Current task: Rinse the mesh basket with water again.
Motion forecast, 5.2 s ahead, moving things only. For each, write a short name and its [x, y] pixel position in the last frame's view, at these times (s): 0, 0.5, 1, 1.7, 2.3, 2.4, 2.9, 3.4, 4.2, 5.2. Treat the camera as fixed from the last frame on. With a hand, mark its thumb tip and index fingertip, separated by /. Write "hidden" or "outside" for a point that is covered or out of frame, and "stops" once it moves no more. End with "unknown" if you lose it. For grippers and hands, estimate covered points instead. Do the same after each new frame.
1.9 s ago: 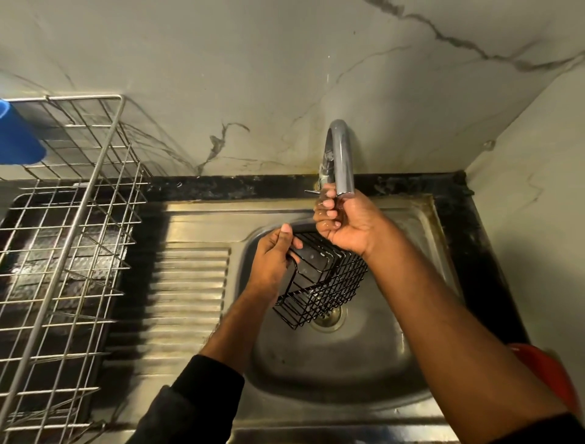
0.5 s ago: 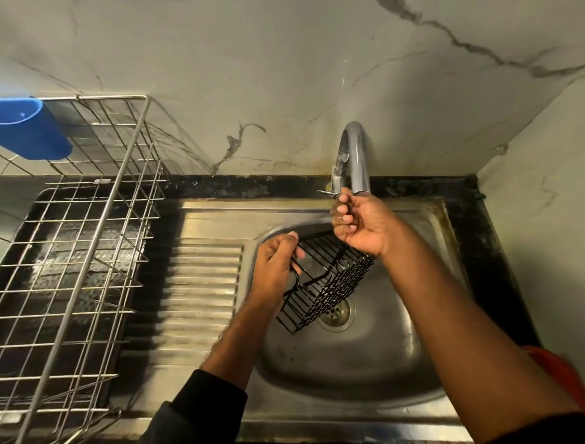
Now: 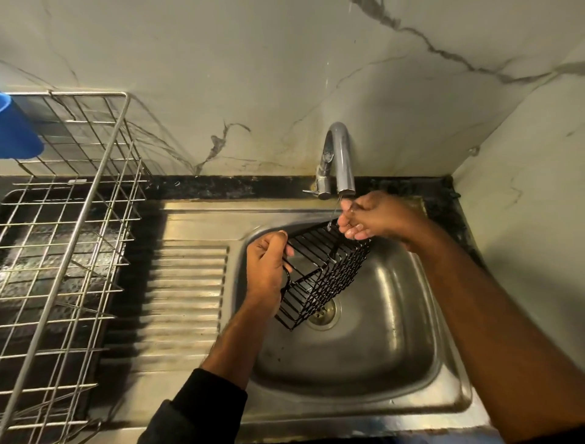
black wire mesh basket: [322, 273] [306, 271] [305, 276] [304, 282] [288, 282] [290, 282] [296, 287] [307, 302] [312, 329] [309, 301]
left hand: [282, 233]/[290, 251] [263, 246]/[275, 258] [273, 246]/[277, 263] [272, 244]/[276, 262] [255, 246]/[263, 270] [256, 246]/[263, 269] [268, 246]/[275, 272] [263, 257]/[273, 278] [270, 285]/[288, 314] [261, 285]/[281, 315]
right hand: [345, 202]/[340, 217] [344, 192]/[341, 192] [331, 196]/[334, 202] [293, 256]/[286, 221] [311, 219]/[314, 208] [323, 194]/[311, 201] [325, 190]/[315, 215] [351, 231]/[344, 225] [347, 214]/[337, 211] [348, 248]/[347, 235]

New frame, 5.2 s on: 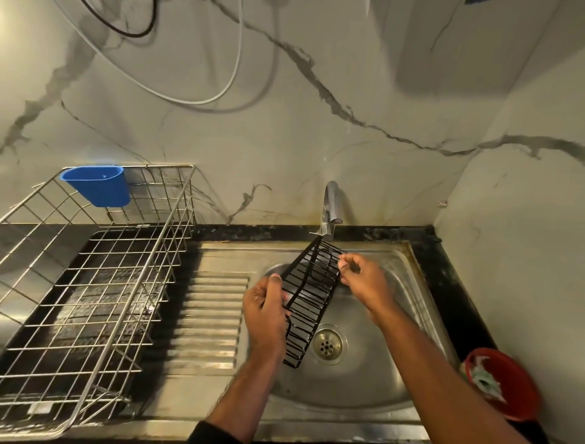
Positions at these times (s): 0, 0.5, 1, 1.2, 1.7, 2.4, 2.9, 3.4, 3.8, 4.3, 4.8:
black wire mesh basket: [310, 298] [301, 287] [284, 280] [291, 277] [299, 268] [309, 305] [311, 272] [310, 277] [309, 275] [307, 273] [309, 269]
left hand: [275, 278]/[288, 294] [301, 281]/[286, 305] [316, 300]/[304, 314] [325, 306]/[313, 319] [323, 340]/[313, 333] [273, 298]/[275, 281] [283, 303]/[292, 297] [291, 282]/[290, 281] [288, 280]/[288, 284] [285, 280]/[284, 282] [287, 273]/[288, 276]
right hand: [340, 263]/[339, 256] [334, 267]/[332, 257] [343, 241]/[334, 260] [328, 254]/[337, 261] [335, 259]/[343, 252] [333, 276]/[333, 253] [347, 285]/[337, 258] [333, 257]/[330, 258] [333, 266]/[334, 262] [335, 269]/[337, 261] [337, 261]/[338, 255]

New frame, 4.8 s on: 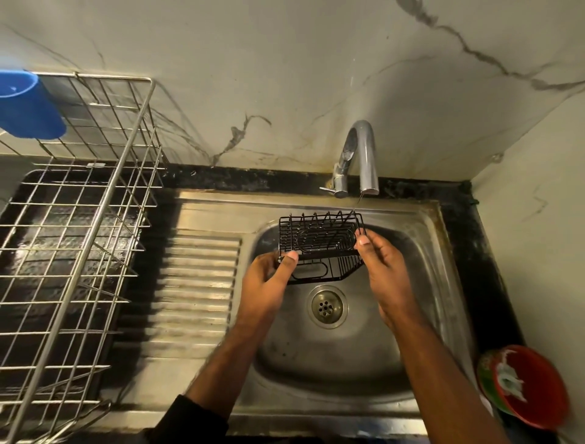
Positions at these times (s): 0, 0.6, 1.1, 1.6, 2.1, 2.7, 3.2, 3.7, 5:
black wire mesh basket: [321, 246] [335, 243] [340, 248] [347, 249] [361, 253] [354, 246] [347, 244] [352, 244] [361, 244]
left hand: [293, 253]/[292, 254] [304, 247]/[301, 245] [311, 250]/[309, 250] [314, 249]/[309, 249] [323, 255]/[321, 259] [322, 241]/[318, 243] [309, 237]/[313, 242] [312, 235]/[309, 238] [319, 244]/[323, 244]
right hand: [359, 238]/[358, 227] [377, 236]/[376, 223] [386, 241]/[383, 233] [394, 241]/[387, 236] [412, 247]/[400, 241] [405, 241]/[395, 226] [398, 235]/[385, 229] [403, 236]/[392, 229] [413, 241]/[404, 226]

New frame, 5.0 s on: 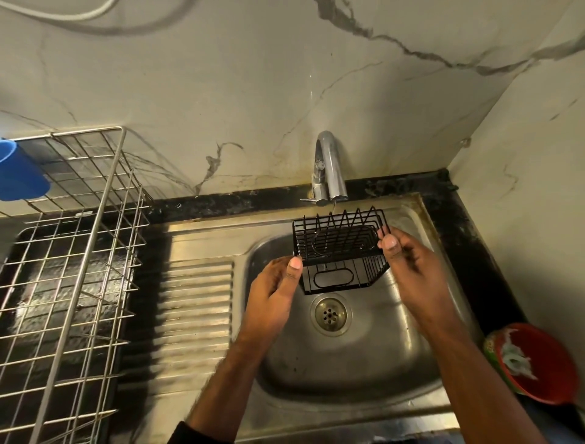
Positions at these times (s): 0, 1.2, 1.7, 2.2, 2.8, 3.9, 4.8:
black wire mesh basket: [340, 249] [342, 246] [342, 244] [345, 240] [353, 238] [359, 237] [364, 243]
left hand: [299, 256]/[306, 255] [299, 253]/[310, 252] [304, 248]/[298, 252] [301, 258]/[307, 260] [310, 257]/[312, 260] [315, 254]/[324, 267] [312, 241]/[311, 249]
right hand: [388, 239]/[380, 225] [388, 235]/[380, 224] [383, 234]/[378, 223] [386, 234]/[382, 219] [394, 233]/[392, 220] [400, 241]/[396, 225] [401, 254]/[400, 245]

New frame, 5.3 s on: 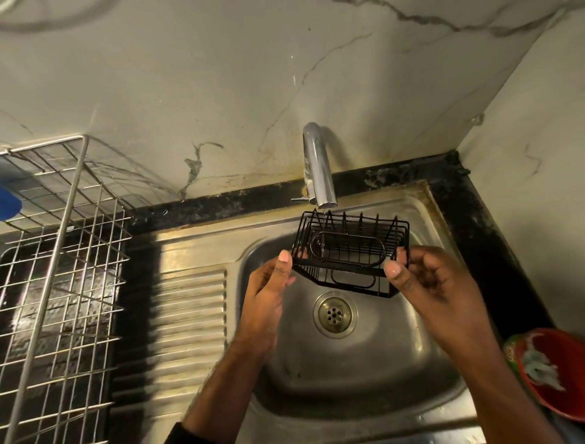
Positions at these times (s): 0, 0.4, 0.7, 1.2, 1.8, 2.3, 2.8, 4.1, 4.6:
black wire mesh basket: [352, 253] [351, 256] [348, 261] [342, 259] [346, 261] [364, 256] [364, 262] [383, 323] [365, 301]
left hand: [290, 251]/[291, 256] [287, 253]/[291, 255] [282, 253]/[288, 255] [277, 246]/[283, 255] [282, 248]/[286, 253] [303, 252]/[305, 254] [312, 272]/[314, 262] [332, 299]/[330, 296] [332, 301]/[335, 311]
right hand: [390, 272]/[394, 262] [389, 270]/[394, 272] [391, 275]/[395, 276] [383, 274]/[388, 275] [390, 273]/[391, 267] [410, 274]/[411, 265] [409, 294]/[410, 269] [420, 362]/[415, 341] [415, 368]/[417, 356]

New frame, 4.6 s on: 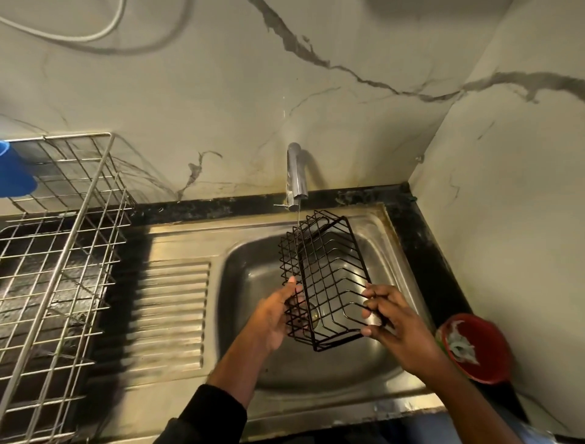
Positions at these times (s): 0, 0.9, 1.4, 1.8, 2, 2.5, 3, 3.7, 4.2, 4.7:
black wire mesh basket: [326, 281] [298, 264] [284, 258] [279, 253] [267, 252] [267, 245] [270, 248] [244, 255] [246, 247] [254, 247]
left hand: [300, 279]/[302, 295] [293, 299]/[282, 297] [280, 282]/[274, 278] [246, 252]/[259, 265] [230, 249]/[250, 263] [239, 260]/[239, 269] [246, 275]/[249, 276] [249, 296]/[243, 289] [234, 290]/[234, 287] [181, 254]/[188, 257]
right hand: [362, 333]/[362, 320] [329, 229]/[322, 232] [302, 237]/[307, 243] [300, 235]/[303, 238] [291, 239]/[293, 241] [292, 244]/[293, 238] [318, 237]/[308, 224] [309, 221]/[296, 232] [305, 228]/[297, 220] [314, 234]/[301, 213]

